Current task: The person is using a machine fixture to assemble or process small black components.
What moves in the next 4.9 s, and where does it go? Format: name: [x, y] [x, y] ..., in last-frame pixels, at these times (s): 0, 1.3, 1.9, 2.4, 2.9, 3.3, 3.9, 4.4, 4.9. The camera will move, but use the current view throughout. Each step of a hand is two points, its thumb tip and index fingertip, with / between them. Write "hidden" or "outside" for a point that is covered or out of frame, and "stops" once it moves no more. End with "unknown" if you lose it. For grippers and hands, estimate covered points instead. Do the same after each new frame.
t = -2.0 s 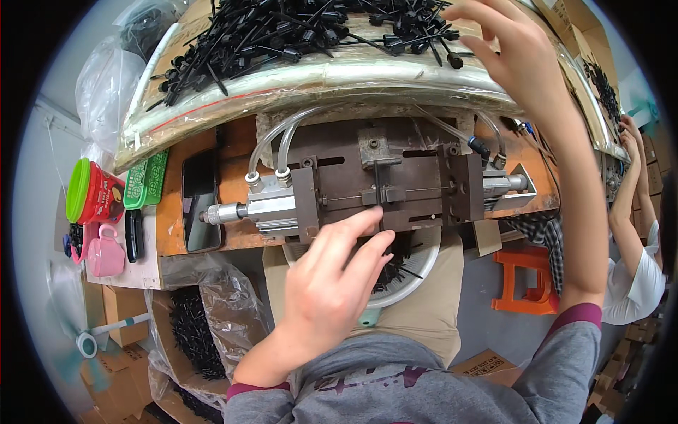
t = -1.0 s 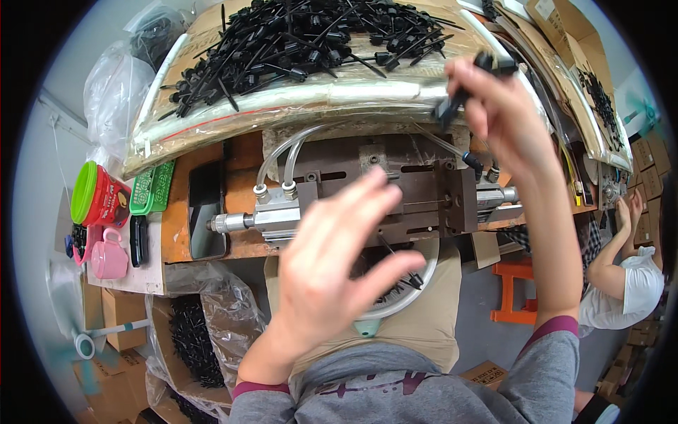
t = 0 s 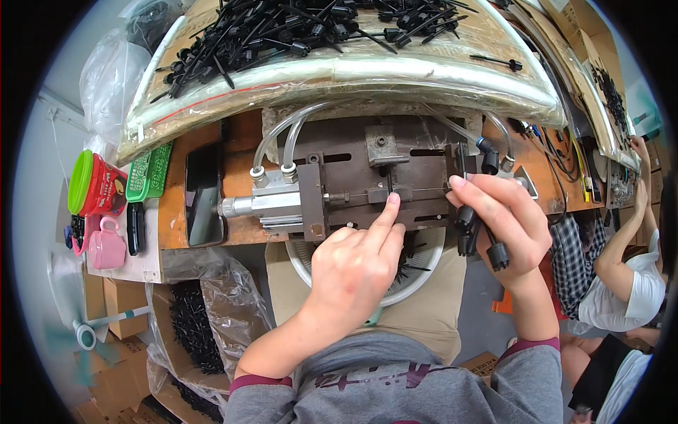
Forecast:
handful of black plastic pins: [477, 217] [447, 236] [479, 194] [463, 192] [488, 164] [431, 222] [388, 187] hidden hidden
black plastic pin: hidden [427, 257] [389, 195] [390, 198] hidden hidden hidden hidden hidden
black plastic pin: hidden hidden hidden [434, 238] [388, 186] hidden hidden hidden hidden
black plastic pin: hidden hidden hidden hidden hidden hidden [406, 16] [388, 182] [395, 199]
left hand: [391, 252]/[392, 229] [414, 274]/[420, 242] [394, 261]/[397, 237] [415, 268]/[421, 234] [388, 252]/[391, 232] [405, 100]/[407, 80] [399, 51]/[395, 29] [387, 251]/[389, 234] [389, 120]/[399, 106]
right hand: [464, 216]/[457, 177] [435, 251]/[430, 218] [450, 195]/[455, 180] [454, 189]/[432, 195] [532, 160]/[462, 128] [426, 251]/[437, 230] [396, 241]/[411, 225] [407, 42]/[403, 35] [452, 201]/[460, 168]

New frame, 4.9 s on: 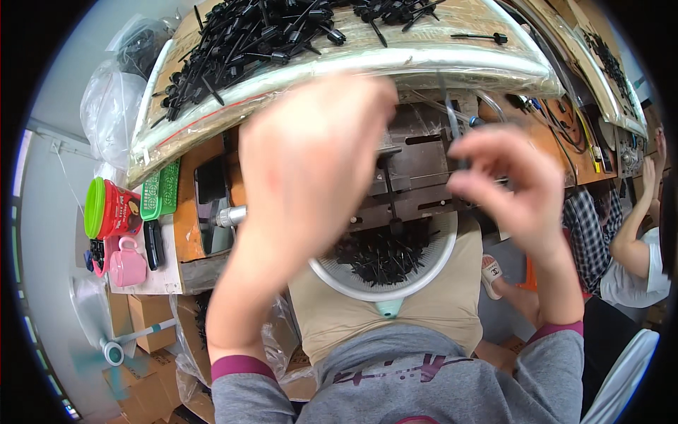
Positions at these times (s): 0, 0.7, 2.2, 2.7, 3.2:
black plastic pin: [456, 132] [389, 194] hidden hidden hidden
black plastic pin: hidden hidden [381, 182] [384, 196] hidden
left hand: [372, 112]/[380, 97] [356, 45]/[365, 45] [368, 8]/outside [363, 71]/[345, 49] [395, 244]/[395, 227]
right hand: [449, 186]/[453, 151] [409, 221]/[414, 198] [394, 244]/[398, 231] [410, 175]/[423, 143] [422, 17]/[405, 2]

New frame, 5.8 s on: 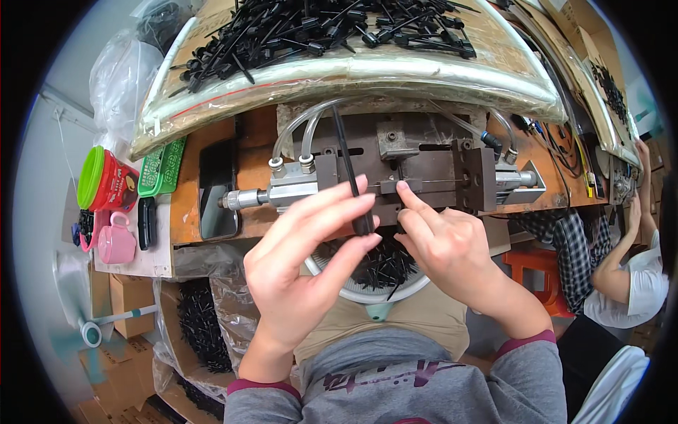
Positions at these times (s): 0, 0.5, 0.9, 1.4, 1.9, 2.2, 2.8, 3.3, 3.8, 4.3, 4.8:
black plastic pin: [352, 175] [388, 179] [399, 172] hidden hidden hidden hidden hidden hidden hidden hidden
black plastic pin: hidden hidden [438, 12] [400, 184] [401, 178] hidden hidden hidden hidden hidden hidden
black plastic pin: hidden hidden hidden hidden hidden [417, 86] [400, 176] hidden hidden hidden hidden
black plastic pin: hidden hidden hidden hidden hidden hidden [459, 75] [400, 180] [400, 197] hidden hidden
black plastic pin: hidden hidden hidden hidden hidden hidden hidden hidden [398, 36] [397, 178] hidden
black plastic pin: hidden hidden hidden hidden hidden hidden hidden [433, 47] [433, 47] [422, 53] [434, 112]
left hand: [368, 243]/[360, 199] [395, 252]/[400, 229] [400, 240]/[403, 222] [394, 27]/[403, 14] [389, 32]/[375, 27] [409, 133]/[404, 108] [402, 241]/[403, 220] [373, 32]/[378, 32] [379, 71]/[375, 54] [400, 243]/[402, 224] [429, 198]/[422, 153]
right hand: [415, 234]/[416, 227] [405, 34]/[402, 21] [438, 32]/[437, 14] [416, 246]/[416, 229] [410, 227]/[416, 204] [474, 51]/[471, 35] [470, 109]/[469, 86] [418, 243]/[419, 231] [431, 164]/[438, 141] [432, 56]/[439, 54] [451, 104]/[446, 73]

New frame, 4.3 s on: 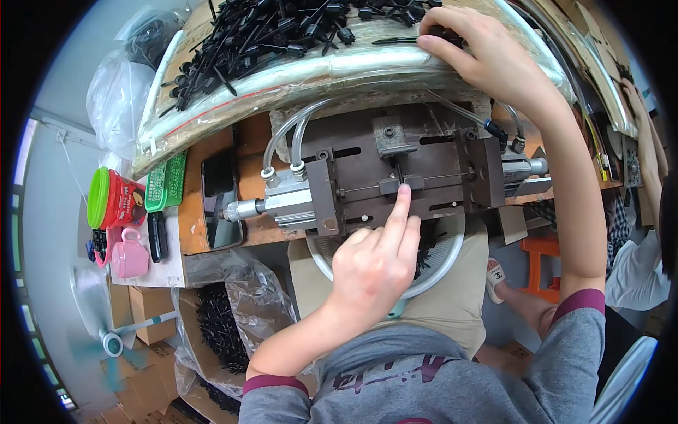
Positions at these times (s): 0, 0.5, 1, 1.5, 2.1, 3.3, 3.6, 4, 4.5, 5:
pile of black plastic pins: [270, 34] [270, 34] [270, 34] [270, 34] [270, 34] [270, 34] [270, 34] [293, 24] [333, 15] [365, 14]
black plastic pin: [413, 40] [430, 103] [442, 197] [402, 177] hidden hidden hidden hidden hidden hidden
pair of black plastic pins: hidden hidden [327, 156] [314, 226] [372, 223] [398, 172] hidden hidden hidden hidden
black plastic pin: [457, 24] [457, 24] [457, 24] [457, 24] [457, 24] [467, 87] [428, 197] [393, 173] hidden hidden
left hand: [407, 242]/[408, 223] [428, 201]/[421, 149] [353, 116]/[392, 151] [303, 186]/[350, 191] [391, 274]/[371, 191] [408, 245]/[409, 221] [260, 177]/[243, 150] [183, 35]/[178, 42] outside/[267, 14] outside
right hand: [425, 42]/[433, 39] [447, 94]/[437, 60] [440, 230]/[434, 207] [417, 243]/[412, 221] [422, 245]/[421, 230] [494, 106]/[486, 89] [436, 241]/[436, 222] [424, 234]/[422, 223] [409, 264]/[407, 249] [418, 175]/[424, 155]

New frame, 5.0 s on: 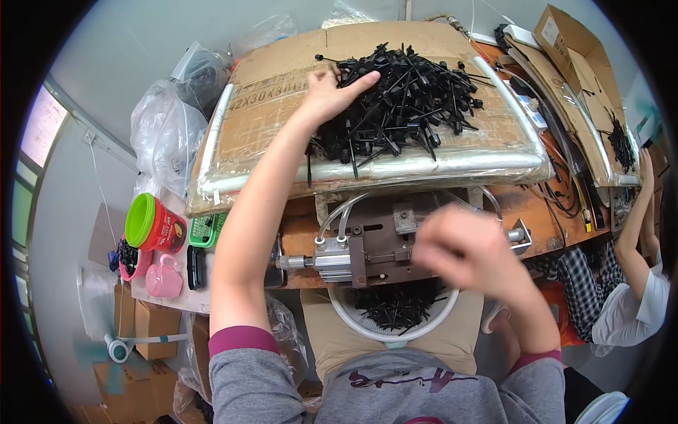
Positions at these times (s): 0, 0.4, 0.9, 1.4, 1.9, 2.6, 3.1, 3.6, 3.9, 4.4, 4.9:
pile of black plastic pins: [394, 103] [389, 98] [386, 138] stops
black plastic pin: hidden hidden [419, 252] hidden hidden hidden [436, 334] [436, 303] [410, 248] [413, 244] hidden
black plastic pin: hidden hidden [337, 123] [359, 268] [386, 269] [408, 252] [411, 242] hidden hidden hidden hidden
black plastic pin: hidden hidden hidden hidden hidden hidden hidden hidden hidden [444, 209] [411, 247]
left hand: [374, 78]/[338, 72] [343, 138]/[341, 119] [339, 141]/[332, 133] [354, 301]/[357, 275] [383, 307]/[388, 288] [400, 303]/[406, 286] [410, 291]/[414, 276] [418, 341]/[426, 321] [410, 300]/[415, 284] [419, 293]/[421, 269] [413, 296]/[416, 280]
right hand: [424, 251]/[428, 239] [419, 132]/[409, 120] [449, 262]/[445, 252] [409, 313]/[406, 308] [397, 315]/[394, 308] [399, 319]/[397, 314] [452, 305]/[448, 308] [454, 259]/[449, 250] [448, 143]/[450, 131] [461, 197]/[464, 192] [412, 128]/[429, 117]

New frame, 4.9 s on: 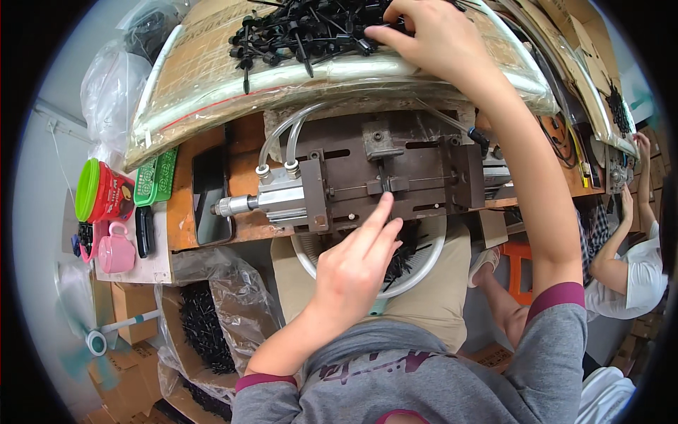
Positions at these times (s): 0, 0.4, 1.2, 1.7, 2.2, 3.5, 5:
black plastic pin: hidden [412, 43] [386, 174] hidden hidden hidden hidden
black plastic pin: hidden hidden hidden hidden hidden [364, 51] [377, 194]
left hand: [391, 244]/[393, 223] [395, 241]/[394, 221] [352, 41]/[332, 35] [387, 249]/[394, 230] [397, 217]/[395, 194] [388, 240]/[390, 215] outside
right hand: [379, 34]/[401, 25] [424, 57]/[425, 38] [404, 240]/[403, 224] [370, 65]/[363, 46] [419, 70]/[411, 45] [389, 48]/[392, 43] [399, 198]/[406, 173]

